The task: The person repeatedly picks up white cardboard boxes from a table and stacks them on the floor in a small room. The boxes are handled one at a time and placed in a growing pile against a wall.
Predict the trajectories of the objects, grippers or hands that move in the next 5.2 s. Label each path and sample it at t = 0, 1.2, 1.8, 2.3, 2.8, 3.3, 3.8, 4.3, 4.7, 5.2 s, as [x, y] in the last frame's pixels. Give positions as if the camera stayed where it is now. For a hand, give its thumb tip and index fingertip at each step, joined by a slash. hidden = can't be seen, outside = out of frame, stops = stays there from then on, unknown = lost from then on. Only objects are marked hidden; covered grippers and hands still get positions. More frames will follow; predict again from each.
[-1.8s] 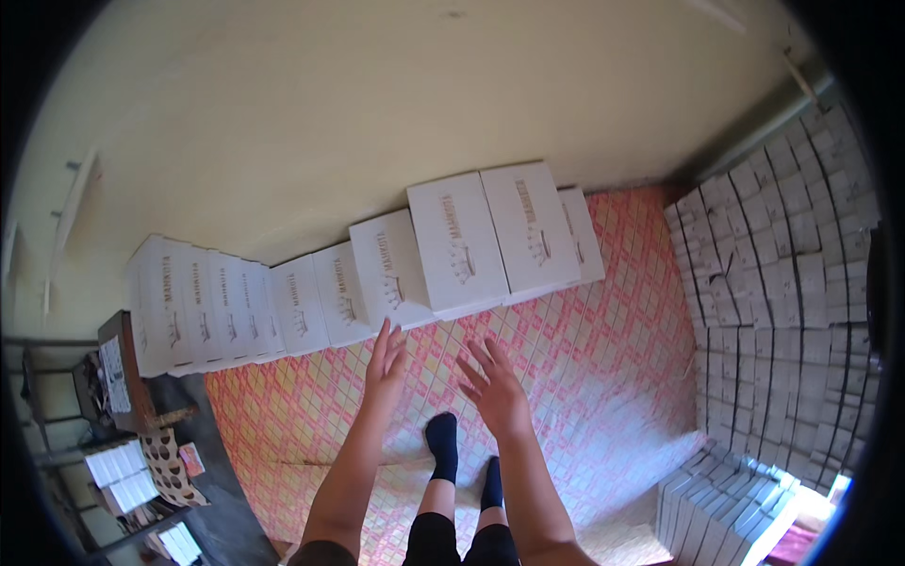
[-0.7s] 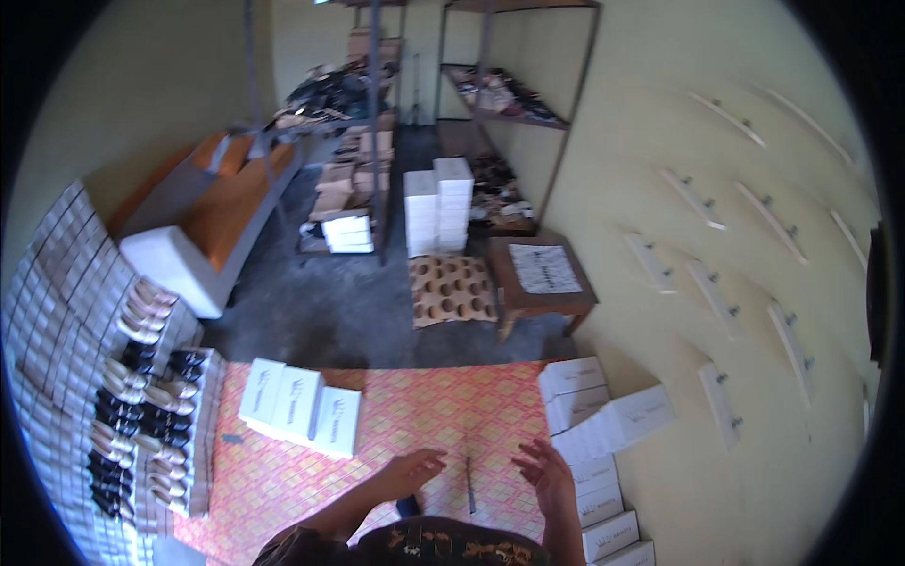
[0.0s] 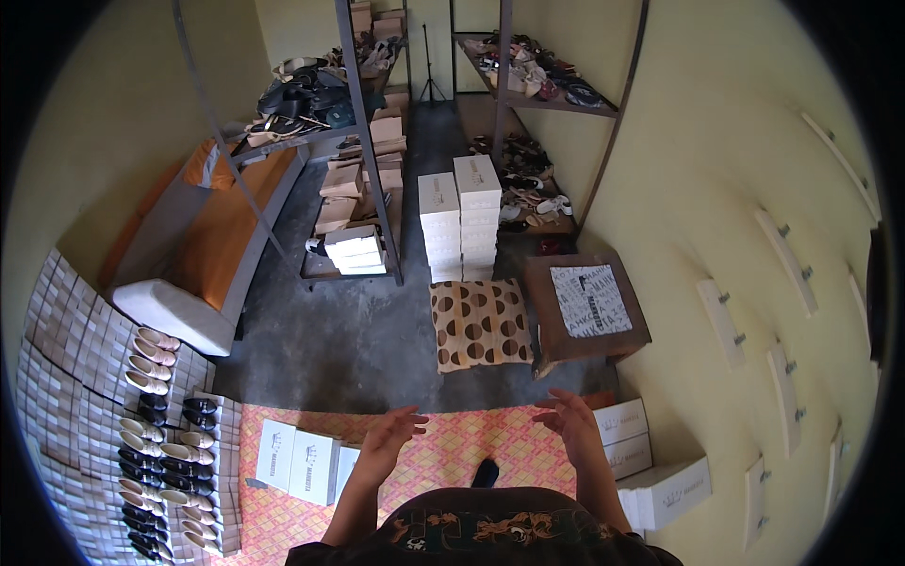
white Mahkota shoe box: [477, 175] [477, 175] [476, 184] [476, 184] [472, 191] [482, 254] [432, 388] [494, 470] [511, 553] outside
left hand: [409, 427]/[417, 409] [436, 179]/[436, 184] [464, 200]/[450, 204] [465, 199]/[455, 206] [445, 200]/[444, 196] [448, 248]/[461, 246] [411, 361]/[441, 364] [465, 432]/[502, 432] [488, 515]/[525, 511] outside
right hand: [561, 406]/[551, 392] [516, 196]/[515, 191] [504, 203]/[508, 210] [494, 202]/[501, 209] [471, 218]/[481, 228] [445, 287]/[464, 311] [362, 406]/[381, 417] [422, 476]/[434, 488] [432, 551]/[439, 552] outside

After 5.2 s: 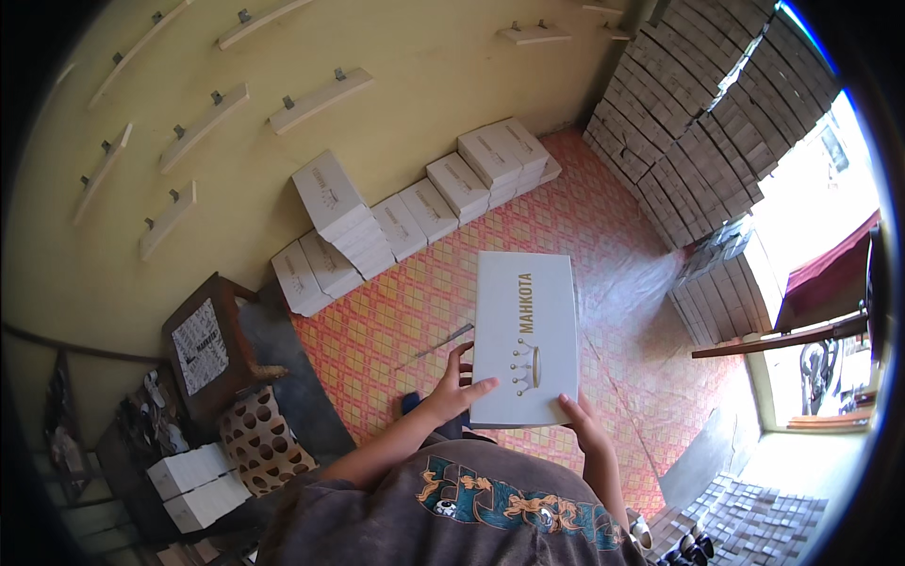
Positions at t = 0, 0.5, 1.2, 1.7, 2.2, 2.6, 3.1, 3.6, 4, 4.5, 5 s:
white Mahkota shoe box: [525, 338] [558, 247] [540, 234] [482, 236] [438, 214] [433, 200] stops
left hand: [493, 382]/[473, 346] [538, 299]/[510, 280] [528, 285]/[503, 297] [482, 288]/[468, 293] [433, 248]/[421, 251] [426, 223]/[419, 229] [423, 223]/[416, 228] [420, 224]/[412, 230] [419, 222]/[411, 229] [421, 223]/[414, 230] [438, 227]/[425, 224]
right hand: [563, 396]/[561, 380] [598, 306]/[588, 306] [574, 257]/[562, 266] [508, 254]/[502, 259] [459, 224]/[455, 225] [458, 201]/[454, 206] [461, 231]/[461, 213] [454, 239]/[457, 217] [453, 238]/[457, 217] [457, 237]/[457, 218] [491, 220]/[487, 216]

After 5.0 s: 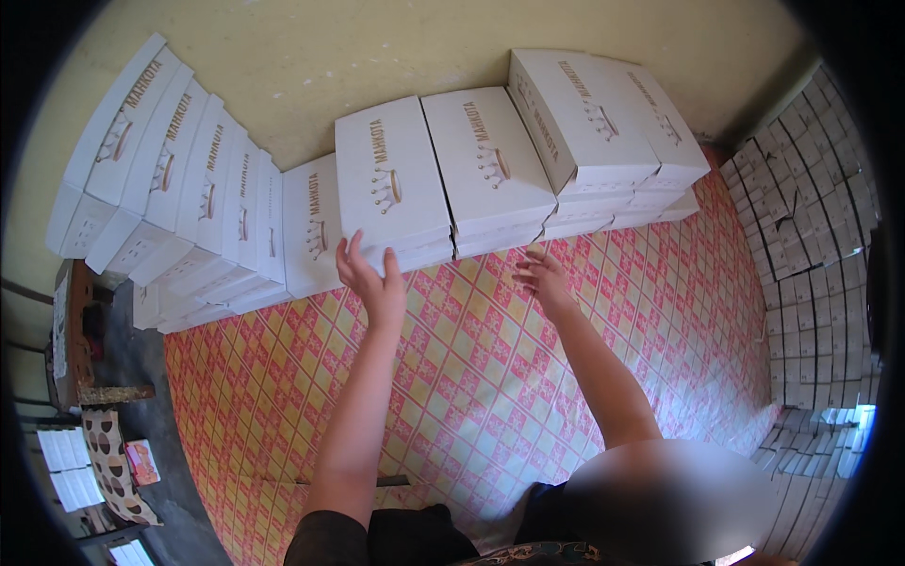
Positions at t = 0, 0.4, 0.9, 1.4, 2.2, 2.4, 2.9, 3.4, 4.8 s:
white Mahkota shoe box: [488, 158] [488, 158] [483, 158] [487, 162] [495, 213] [497, 217] [506, 260] [516, 286] [457, 365]
left hand: [389, 255]/[357, 237] [452, 263]/[439, 218] [452, 273]/[442, 220] [445, 270]/[439, 219] [437, 273]/[436, 220] unknown
right hand: [531, 266]/[525, 252] [543, 216]/[531, 219] [544, 205]/[530, 224] [538, 211]/[527, 226] [541, 264]/[538, 265] [541, 273]/[537, 271] [545, 325]/[541, 314] [556, 346]/[550, 331] [559, 369]/[539, 348]

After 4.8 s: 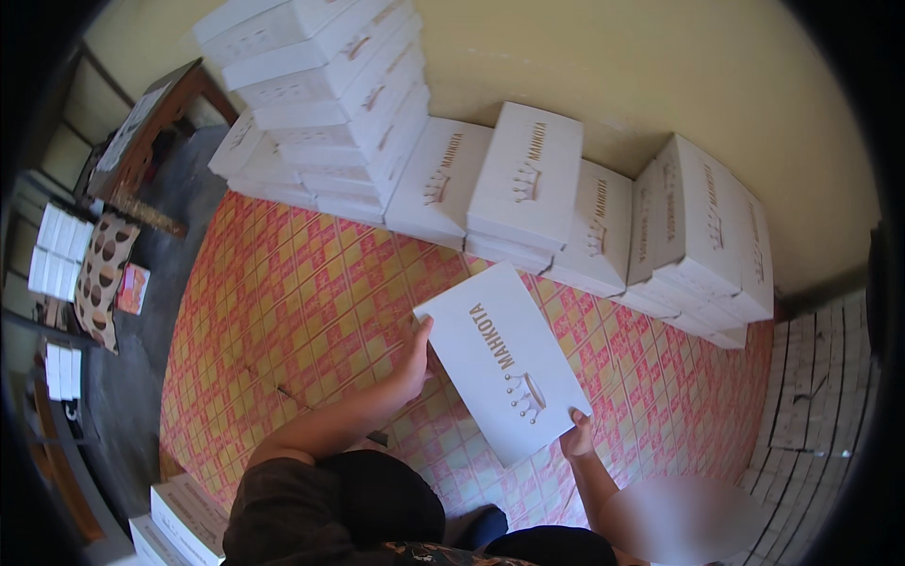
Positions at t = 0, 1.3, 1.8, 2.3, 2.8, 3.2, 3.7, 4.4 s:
white Mahkota shoe box: [502, 362] [325, 274] [273, 296] [248, 346] [182, 472] [104, 336] [173, 173] [249, 121]
left hand: [431, 322]/[423, 317] [267, 285]/[287, 284] [224, 314]/[253, 307] [219, 423]/[222, 386] outside/[175, 510] [91, 447]/[115, 426] [121, 260]/[136, 277] [192, 161]/[212, 175]
right hand: [578, 413]/[567, 388] [378, 269]/[377, 289] [305, 272]/[329, 305] [323, 381]/[346, 365] [270, 565]/outside [134, 450]/[178, 459] [168, 240]/[196, 265] [246, 159]/[258, 177]

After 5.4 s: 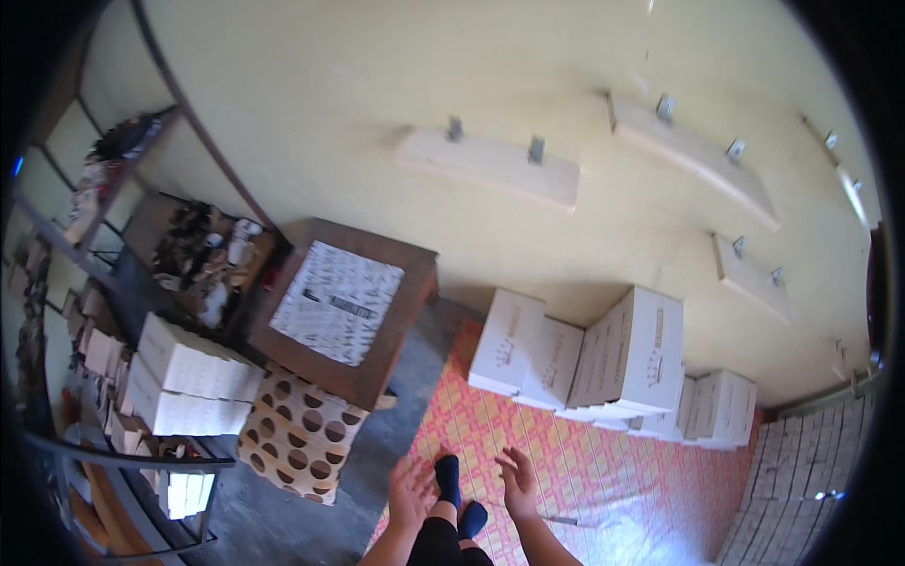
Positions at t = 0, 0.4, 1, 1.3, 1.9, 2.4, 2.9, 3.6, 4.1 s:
white Mahkota shoe box: [141, 392] [141, 392] [141, 392] [141, 392] [141, 392] [141, 392] [150, 400] [137, 416] [103, 387]
left hand: [405, 471]/[407, 459] outside outside outside [129, 514]/[134, 503] [134, 467]/[142, 461] [172, 422]/[180, 428] [154, 444]/[170, 449] [114, 422]/[131, 419]
right hand: [505, 468]/[512, 449] [454, 555]/[451, 529] [167, 560]/[151, 538] [163, 539]/[149, 518] [129, 434]/[125, 419] [145, 406]/[146, 393] [176, 398]/[182, 387] [172, 420]/[179, 409] [126, 416]/[143, 383]

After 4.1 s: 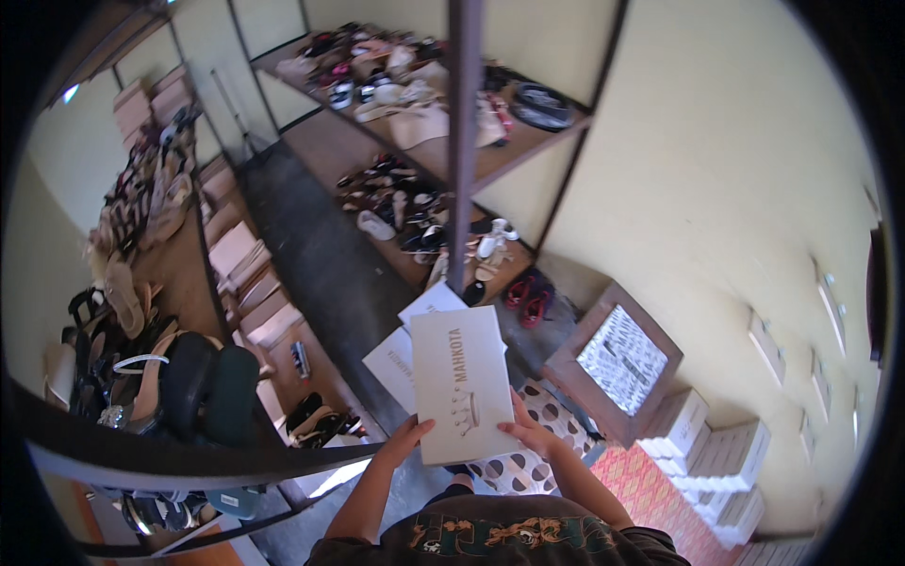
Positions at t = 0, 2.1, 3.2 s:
white Mahkota shoe box: [462, 385] [725, 511] outside
left hand: [433, 422]/[435, 414] [704, 517]/[693, 508] outside
right hand: [500, 429]/[510, 389] [713, 539]/[711, 531] outside

